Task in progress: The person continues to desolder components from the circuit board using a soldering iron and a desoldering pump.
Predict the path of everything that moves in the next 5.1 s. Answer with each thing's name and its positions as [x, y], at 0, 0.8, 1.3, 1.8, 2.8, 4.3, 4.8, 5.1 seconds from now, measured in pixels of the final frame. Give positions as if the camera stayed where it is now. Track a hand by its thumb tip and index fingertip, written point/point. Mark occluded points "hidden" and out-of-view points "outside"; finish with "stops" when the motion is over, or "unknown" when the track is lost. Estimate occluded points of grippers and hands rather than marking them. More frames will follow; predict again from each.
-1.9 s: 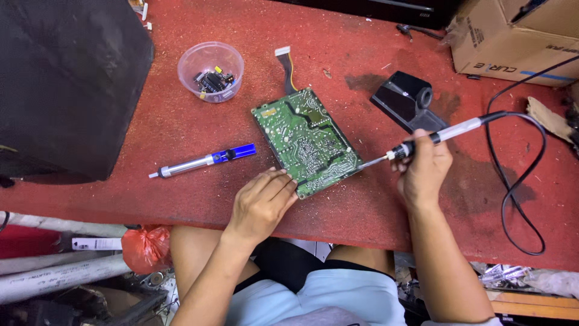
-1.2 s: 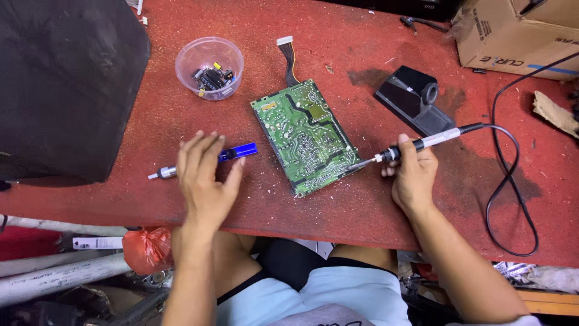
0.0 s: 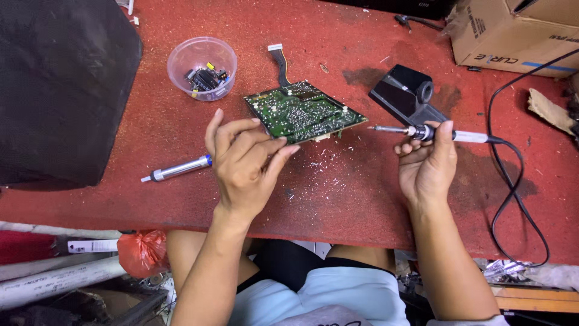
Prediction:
green circuit board: [304, 113] [300, 111] [299, 122] [295, 135] stops
soldering iron: [443, 135] [449, 86] [432, 111] [408, 156] [407, 165] [399, 196] [402, 194] [403, 192]
blue and silver desoldering pump: [196, 164] [196, 164] [196, 164] [196, 164] [178, 151] [246, 125] [252, 125] [255, 125]
left hand: [297, 144]/[285, 143] [295, 141]/[282, 143] [291, 161]/[281, 162] [287, 193]/[280, 191] [151, 148]/[184, 127] [218, 116]/[243, 102] [226, 115]/[250, 103] [229, 115]/[254, 105]
right hand: [450, 126]/[429, 122] [421, 75]/[419, 92] [405, 102]/[406, 115] [383, 148]/[381, 152] [382, 158]/[381, 158] [370, 182]/[378, 181] stops

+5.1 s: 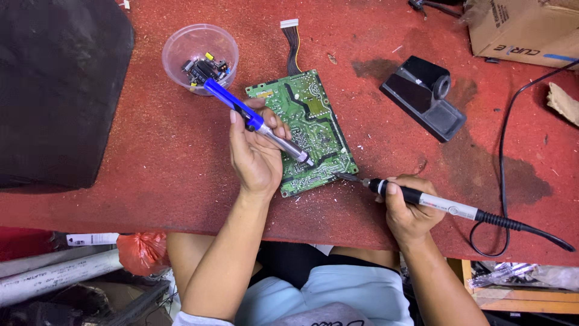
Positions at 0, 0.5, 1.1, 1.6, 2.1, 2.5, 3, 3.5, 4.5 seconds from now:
soldering iron: [418, 197] [417, 198] [415, 199] [417, 199] [416, 198] [417, 199] [446, 197] [418, 195] [392, 234]
blue and silver desoldering pump: [261, 125] [266, 125] [267, 127] [278, 130] [285, 132] [289, 134] [317, 134] [283, 122] [272, 126]
left hand: [232, 114]/[259, 102] [239, 116]/[265, 104] [241, 115]/[268, 103] [253, 119]/[281, 106] [262, 122]/[284, 111] [267, 123]/[291, 112] [329, 147]/[337, 123] [269, 113]/[277, 94] [254, 118]/[264, 96]
right hand: [386, 183]/[391, 182] [384, 184]/[390, 183] [383, 186]/[390, 184] [384, 185]/[390, 185] [386, 185]/[392, 185] [385, 185]/[392, 185] [418, 180]/[422, 183] [386, 183]/[394, 182] [362, 215]/[368, 208]

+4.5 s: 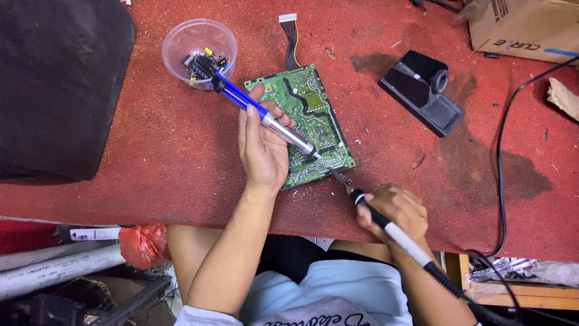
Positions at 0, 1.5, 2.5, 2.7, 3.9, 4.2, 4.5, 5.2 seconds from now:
soldering iron: [386, 225] [393, 221] [418, 205] [420, 204] [412, 193] [410, 199] [410, 199] [405, 203]
blue and silver desoldering pump: [269, 119] [276, 121] [289, 122] [295, 124] [271, 119] stops
left hand: [250, 110]/[260, 89] [262, 112]/[270, 91] [284, 117]/[288, 92] [293, 123]/[298, 96] [258, 111]/[266, 91] [254, 111]/[261, 93] stops
right hand: [358, 208]/[364, 200] [365, 199]/[371, 197] [393, 182]/[401, 183] [393, 183]/[402, 184] [381, 175]/[386, 177] [375, 180]/[383, 181] stops

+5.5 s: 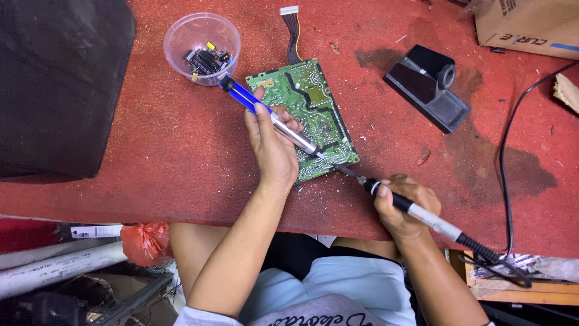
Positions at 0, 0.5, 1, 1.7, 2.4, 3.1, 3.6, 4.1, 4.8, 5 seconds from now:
soldering iron: [409, 207] [409, 205] [418, 192] [437, 195] [423, 196] [415, 199] [393, 220] [421, 187] [423, 186] [415, 200]
blue and silver desoldering pump: [272, 117] [275, 118] [293, 120] [334, 123] [221, 140] [263, 109] [275, 114] [279, 115] [276, 117] [274, 117]
left hand: [257, 108]/[262, 92] [259, 110]/[266, 92] [285, 119]/[290, 93] [340, 135]/[346, 109] [158, 152]/[247, 161] [231, 94]/[257, 71] [254, 100]/[276, 83] [259, 102]/[282, 85] [257, 102]/[276, 90] [256, 103]/[273, 93]
right hand: [381, 184]/[389, 187] [383, 181]/[389, 187] [392, 173]/[395, 179] [409, 171]/[409, 182] [395, 175]/[402, 183] [387, 179]/[395, 180] [366, 197]/[372, 193] [396, 169]/[397, 175] [394, 165]/[396, 173] [385, 176]/[390, 181]

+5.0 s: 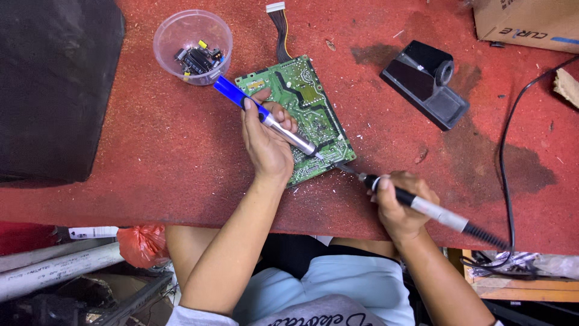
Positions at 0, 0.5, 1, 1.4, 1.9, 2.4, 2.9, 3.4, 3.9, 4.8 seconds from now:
soldering iron: [412, 201] [409, 203] [412, 199] [419, 189] [415, 191] [427, 165] [424, 168] [423, 164] [419, 167] [424, 161]
left hand: [248, 103]/[266, 92] [248, 102]/[267, 93] [249, 102]/[267, 94] [248, 102]/[268, 94] [248, 103]/[266, 95] [245, 102]/[265, 95] [247, 103]/[265, 95] [248, 102]/[266, 94] [249, 101]/[268, 93] [235, 105]/[257, 96]
right hand: [381, 176]/[387, 182] [378, 179]/[384, 182] [378, 177]/[383, 178] [382, 169]/[387, 175] [381, 173]/[387, 173] [404, 148]/[402, 160] [396, 151]/[396, 161] [394, 147]/[394, 159] [388, 153]/[390, 157] [398, 146]/[397, 155]

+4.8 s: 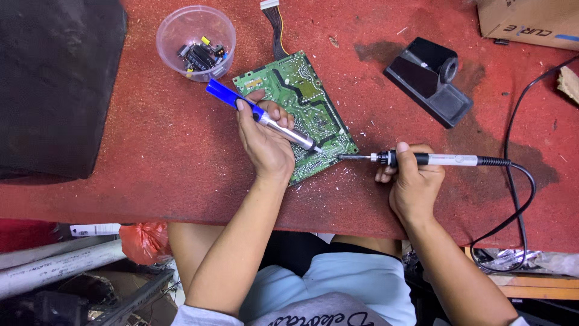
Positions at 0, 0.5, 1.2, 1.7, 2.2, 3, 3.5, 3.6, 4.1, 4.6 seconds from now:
soldering iron: [426, 159] [425, 172] [418, 174] [419, 171] [438, 166] [418, 176] [423, 180] [420, 182] [416, 183] [405, 191]
blue and silver desoldering pump: [265, 118] [268, 118] [281, 120] [289, 117] [297, 109] [265, 102] [265, 106] stops
left hand: [238, 103]/[260, 94] [244, 103]/[264, 95] [254, 109]/[281, 94] [264, 108]/[293, 92] [303, 111]/[315, 94] [252, 90]/[258, 69] [254, 93]/[261, 74] [256, 94]/[263, 75] [248, 96]/[262, 77] [250, 97]/[262, 83]
right hand: [400, 144]/[399, 153] [393, 155]/[392, 159] [383, 160]/[387, 158] [388, 157]/[390, 158] [413, 147]/[412, 151] [382, 164]/[388, 159] [387, 167]/[392, 160] [382, 168]/[388, 165] [380, 171]/[387, 167] [368, 174]/[379, 168]

